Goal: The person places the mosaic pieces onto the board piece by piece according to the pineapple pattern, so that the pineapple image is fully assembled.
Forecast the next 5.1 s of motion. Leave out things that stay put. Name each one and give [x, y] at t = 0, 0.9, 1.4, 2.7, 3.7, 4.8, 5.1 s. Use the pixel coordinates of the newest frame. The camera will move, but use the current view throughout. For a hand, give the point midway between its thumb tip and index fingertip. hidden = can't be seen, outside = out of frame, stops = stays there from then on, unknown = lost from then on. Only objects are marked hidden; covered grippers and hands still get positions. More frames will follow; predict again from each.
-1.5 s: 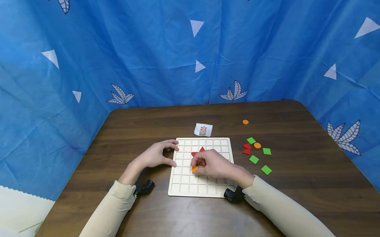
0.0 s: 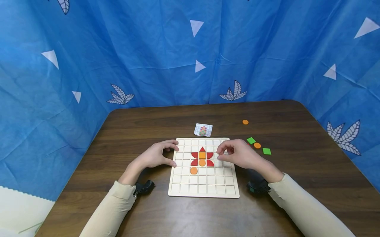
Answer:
green square tile: [267, 151] [267, 151] [267, 151] [244, 150] [206, 163] [203, 170] [203, 170]
right hand: [218, 158] [257, 148] [265, 152] [246, 151] [205, 166] [203, 172] [203, 172]

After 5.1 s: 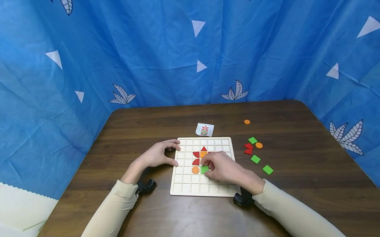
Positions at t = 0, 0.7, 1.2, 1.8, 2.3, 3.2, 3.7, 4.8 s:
right hand: [205, 171] [204, 171] [220, 161] [245, 147] [259, 145] [260, 148] [262, 151] [255, 147]

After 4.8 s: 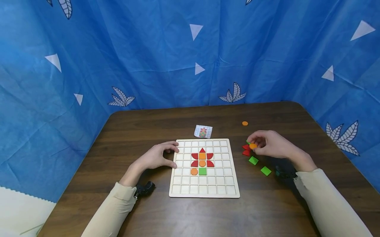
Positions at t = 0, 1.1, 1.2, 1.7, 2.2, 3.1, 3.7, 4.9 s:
orange circle tile: [253, 145] [213, 163] [212, 166] [211, 171] stops
green square tile: [266, 171] [266, 171] [266, 171] [266, 171] [266, 171] [266, 171] [266, 171] [259, 168]
right hand: [252, 148] [212, 167] [211, 169] [210, 174] [213, 170] [238, 158] [262, 166] [260, 171]

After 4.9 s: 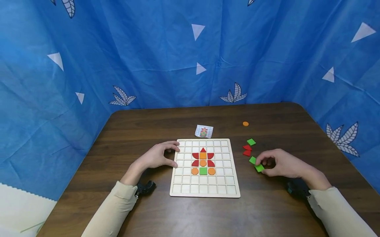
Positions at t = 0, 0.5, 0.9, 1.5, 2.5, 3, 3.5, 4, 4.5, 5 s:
green square tile: [259, 168] [240, 165] [216, 163] [196, 170] [194, 179] stops
right hand: [260, 171] [240, 169] [218, 169] [198, 175] [193, 183] [191, 183] [207, 161] [238, 134] [247, 121] [247, 122]

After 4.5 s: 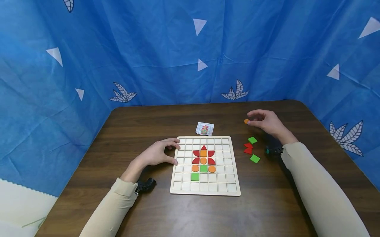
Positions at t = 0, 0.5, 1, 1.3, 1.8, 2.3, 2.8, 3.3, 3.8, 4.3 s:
orange circle tile: [247, 121] [247, 121] [247, 122] [247, 122] [249, 121] [236, 134] [217, 155] [207, 171] [204, 175] [204, 176]
right hand: [249, 119] [249, 120] [248, 123] [248, 123] [248, 123] [236, 137] [217, 159] [205, 176] [202, 180] [202, 180]

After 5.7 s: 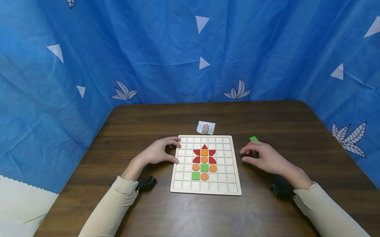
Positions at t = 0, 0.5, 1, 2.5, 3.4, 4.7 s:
green square tile: hidden [256, 157] [257, 157] [215, 175] stops
right hand: [243, 159] [252, 158] [257, 161] [215, 178] [212, 180] [250, 147]

